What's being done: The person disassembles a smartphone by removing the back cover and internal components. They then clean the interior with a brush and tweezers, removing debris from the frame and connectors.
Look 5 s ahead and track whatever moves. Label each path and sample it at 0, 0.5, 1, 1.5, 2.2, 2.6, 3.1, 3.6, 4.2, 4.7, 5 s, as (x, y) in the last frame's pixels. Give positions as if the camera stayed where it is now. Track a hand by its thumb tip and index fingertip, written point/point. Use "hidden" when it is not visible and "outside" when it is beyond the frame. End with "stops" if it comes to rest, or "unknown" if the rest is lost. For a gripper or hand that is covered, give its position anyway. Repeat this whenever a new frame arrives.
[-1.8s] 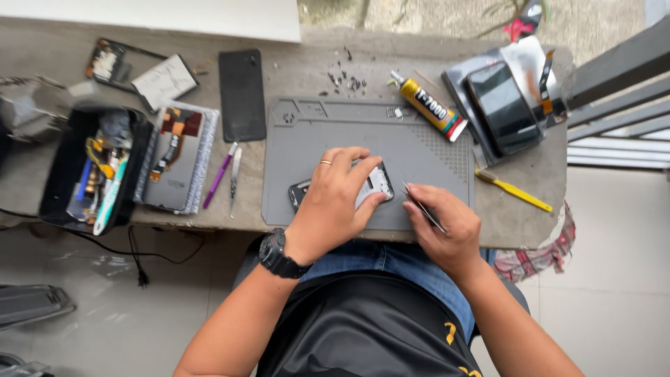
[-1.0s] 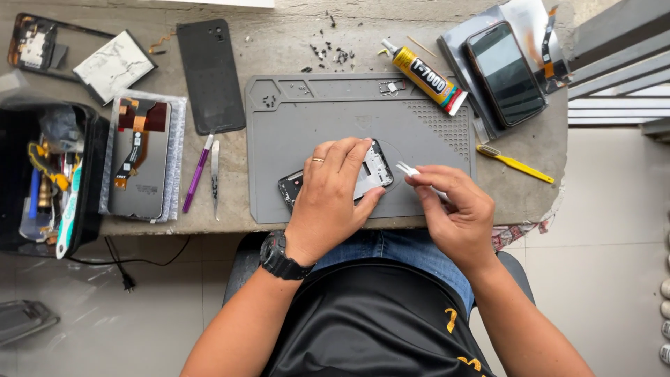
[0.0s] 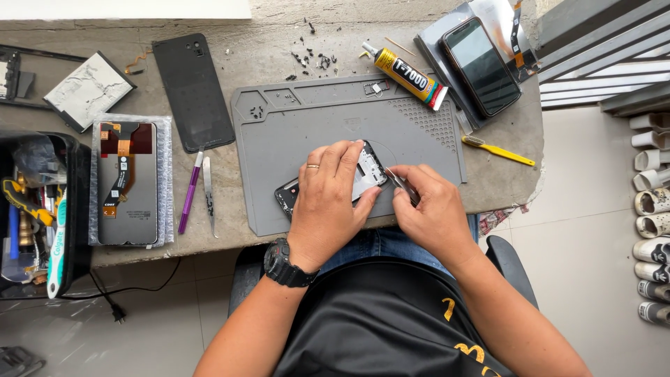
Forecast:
metal tweezers: (402, 185) (400, 185) (396, 178) (395, 178) (400, 175) (415, 177) (394, 164) (399, 148) (320, 43) (313, 35) (337, 37)
right hand: (401, 190)/(387, 174) (401, 189)/(387, 172) (399, 184)/(387, 172) (395, 185)/(392, 160) (406, 178)/(393, 165) (404, 170)/(400, 158) (383, 165)/(384, 165) (396, 152)/(394, 154) (320, 50)/(327, 57) (325, 45)/(334, 49) (326, 42)/(340, 43)

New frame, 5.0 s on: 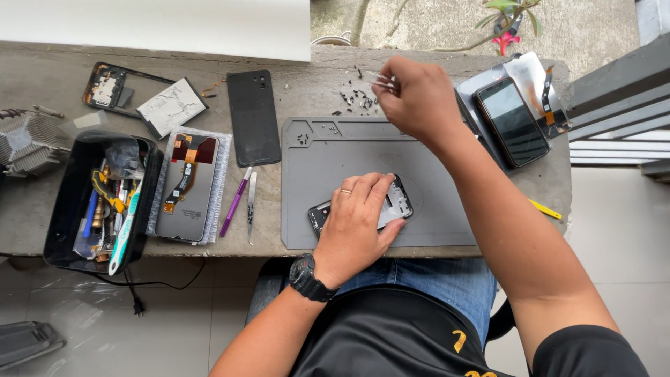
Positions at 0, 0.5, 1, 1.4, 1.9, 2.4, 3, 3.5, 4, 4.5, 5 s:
metal tweezers: (387, 83) (440, 194) (415, 194) (413, 193) (440, 155) (375, 83) (429, 165) (414, 183) (407, 184) (404, 182) (409, 177)
left hand: (400, 222)/(390, 178) (402, 226)/(389, 173) (397, 228)/(388, 175) (398, 228)/(389, 176) (400, 227)/(388, 174) (401, 225)/(387, 177) (401, 227)/(387, 173) (400, 226)/(390, 175) (397, 223)/(374, 161) stops
right hand: (377, 86)/(389, 87) (424, 193)/(421, 192) (407, 194)/(413, 196) (411, 194)/(417, 195) (428, 159)/(429, 164) (374, 90)/(391, 101) (413, 164)/(416, 162) (405, 186)/(410, 184) (406, 189)/(413, 189) (409, 189)/(416, 189) (412, 186)/(418, 191)

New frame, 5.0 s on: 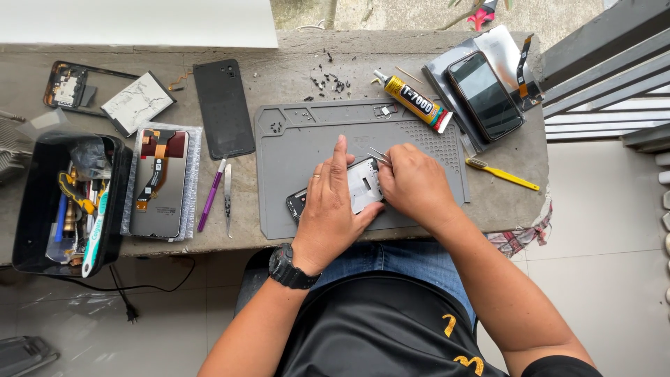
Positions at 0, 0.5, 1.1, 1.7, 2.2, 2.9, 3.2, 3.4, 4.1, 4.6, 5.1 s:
metal tweezers: (384, 158) (385, 160) (366, 76) (340, 79) (340, 84) (346, 110) (346, 113) (350, 118) (380, 124) (419, 155) (449, 176)
left hand: (379, 209)/(341, 139) (380, 210)/(342, 141) (380, 209)/(339, 140) (377, 212)/(341, 144) (378, 210)/(343, 145) (379, 211)/(346, 145) (381, 212)/(347, 147) (383, 212)/(347, 147) (379, 208)/(377, 152) (375, 194)/(361, 138) (376, 195)/(360, 138)
right hand: (387, 167)/(394, 171) (387, 167)/(394, 170) (364, 83)/(371, 93) (339, 83)/(346, 86) (335, 89)/(346, 93) (337, 114)/(350, 116) (345, 119)/(341, 111) (340, 125)/(343, 109) (372, 136)/(374, 115) (423, 161)/(416, 145) (434, 176)/(425, 164)

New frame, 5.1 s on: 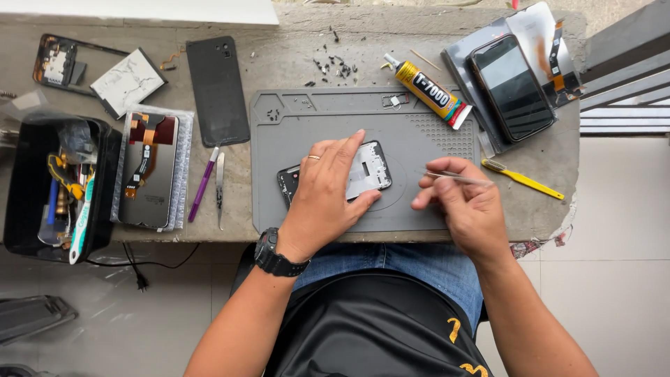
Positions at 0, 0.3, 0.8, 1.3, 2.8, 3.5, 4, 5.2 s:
black and silver phone frame: (334, 177) (334, 176) (322, 176) (331, 183) (349, 191) (342, 188) stops
metal tweezers: (457, 178) (437, 184) (432, 163) (383, 136) (376, 131) (352, 57) (357, 58) (357, 122)
left hand: (375, 195)/(361, 133) (364, 199)/(369, 136) (353, 184)/(346, 129) (325, 162)/(313, 118) (337, 175)/(314, 135) (329, 171)/(309, 136) stops
right hand: (441, 178)/(433, 162) (422, 185)/(415, 173) (421, 165)/(421, 159) (367, 143)/(359, 141) (365, 134)/(370, 153) (347, 66)/(362, 82) (344, 67)/(367, 79) (353, 128)/(353, 132)

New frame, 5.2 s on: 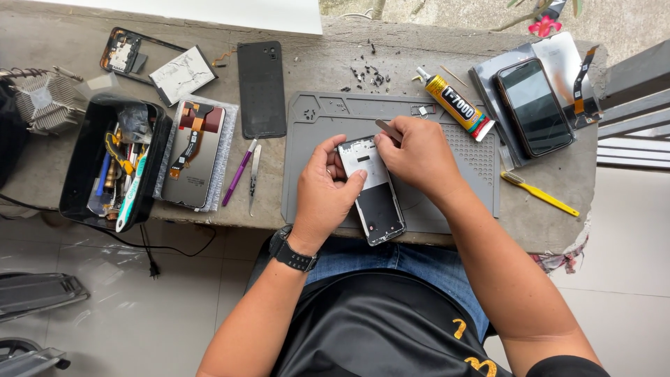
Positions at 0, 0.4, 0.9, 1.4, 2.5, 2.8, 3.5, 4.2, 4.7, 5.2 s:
metal tweezers: (389, 131) (383, 130) (390, 107) (376, 54) (392, 138) (415, 141) (421, 197) (415, 194) (410, 181) (400, 161)
left hand: (361, 173)/(341, 137) (362, 174)/(343, 138) (356, 168)/(334, 132) (351, 167)/(334, 133) (356, 170)/(334, 133) (354, 176)/(331, 140) (359, 182)/(339, 148) (380, 192)/(377, 180) (380, 195)/(378, 186) (381, 196)/(378, 186)
right hand: (386, 136)/(384, 140) (386, 136)/(389, 144) (389, 113)/(390, 131) (372, 59)/(388, 75) (386, 143)/(382, 146) (405, 144)/(397, 144) (399, 190)/(405, 187) (401, 185)/(407, 186) (397, 172)/(401, 172) (389, 153)/(392, 155)

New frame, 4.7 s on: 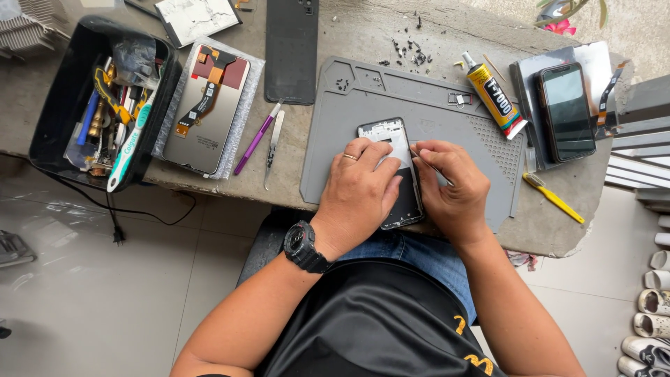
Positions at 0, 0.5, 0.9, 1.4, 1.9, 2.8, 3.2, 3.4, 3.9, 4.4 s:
metal tweezers: (431, 168) (424, 145) (424, 144) (428, 143) (426, 136) (438, 137) (434, 142) (432, 144) (430, 135) (446, 75)
right hand: (419, 156)/(422, 157) (414, 135)/(417, 138) (412, 134)/(415, 137) (413, 134)/(417, 136) (408, 128)/(412, 131) (418, 134)/(428, 131) (415, 136)/(424, 134) (415, 137)/(423, 137) (413, 130)/(420, 129) (428, 73)/(436, 70)

